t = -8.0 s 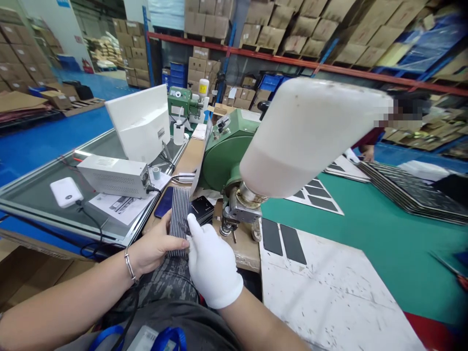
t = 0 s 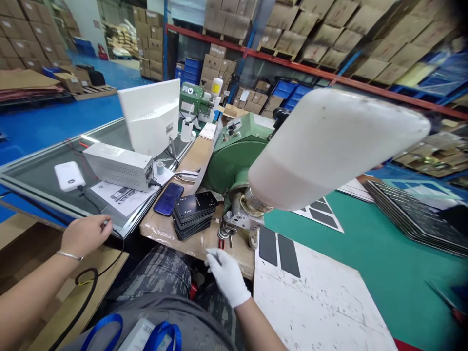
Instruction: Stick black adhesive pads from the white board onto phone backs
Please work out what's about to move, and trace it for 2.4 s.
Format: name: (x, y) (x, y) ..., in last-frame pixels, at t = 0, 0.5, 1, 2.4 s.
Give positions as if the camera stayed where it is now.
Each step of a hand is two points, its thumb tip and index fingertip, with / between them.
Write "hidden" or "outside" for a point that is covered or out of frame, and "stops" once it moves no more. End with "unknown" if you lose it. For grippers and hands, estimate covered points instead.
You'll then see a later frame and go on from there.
left hand: (109, 224)/(109, 225) (72, 259)/(72, 259) unknown
right hand: (210, 254)/(207, 252) (226, 237)/(223, 237) (231, 239)/(229, 242) (234, 237)/(230, 233)

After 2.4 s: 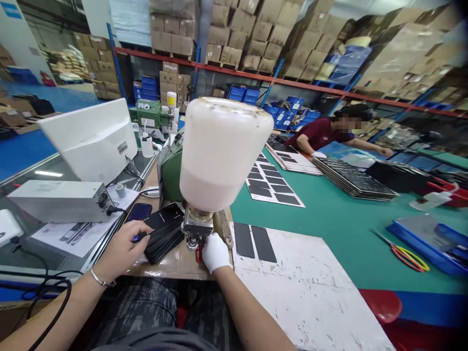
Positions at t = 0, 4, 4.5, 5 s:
thin metal blade: hidden (97, 285) outside hidden
right hand: (209, 242)/(206, 239) (92, 285)/(108, 283) outside outside

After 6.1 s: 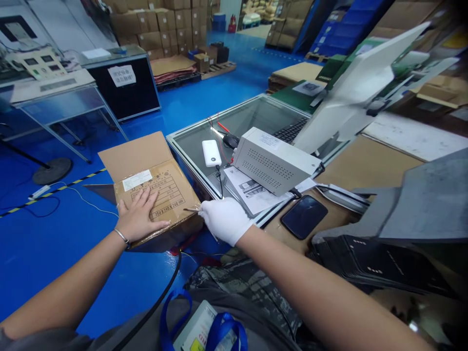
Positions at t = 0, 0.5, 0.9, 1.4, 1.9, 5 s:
brown cardboard box: (150, 200) (149, 191) (152, 188) (154, 187) (151, 189) (129, 251)
thin metal blade: (191, 210) (184, 212) (185, 214) (184, 214) (194, 207) (216, 237)
left hand: (168, 220)/(158, 190) (171, 199)/(151, 181) (173, 197)/(153, 181) (174, 197)/(153, 181) (171, 224)/(167, 196) (89, 213)/(91, 212)
right hand: (202, 213)/(206, 216) (190, 223)/(191, 219) (189, 222)/(190, 221) (193, 223)/(192, 223) (197, 212)/(199, 214) (215, 244)/(210, 244)

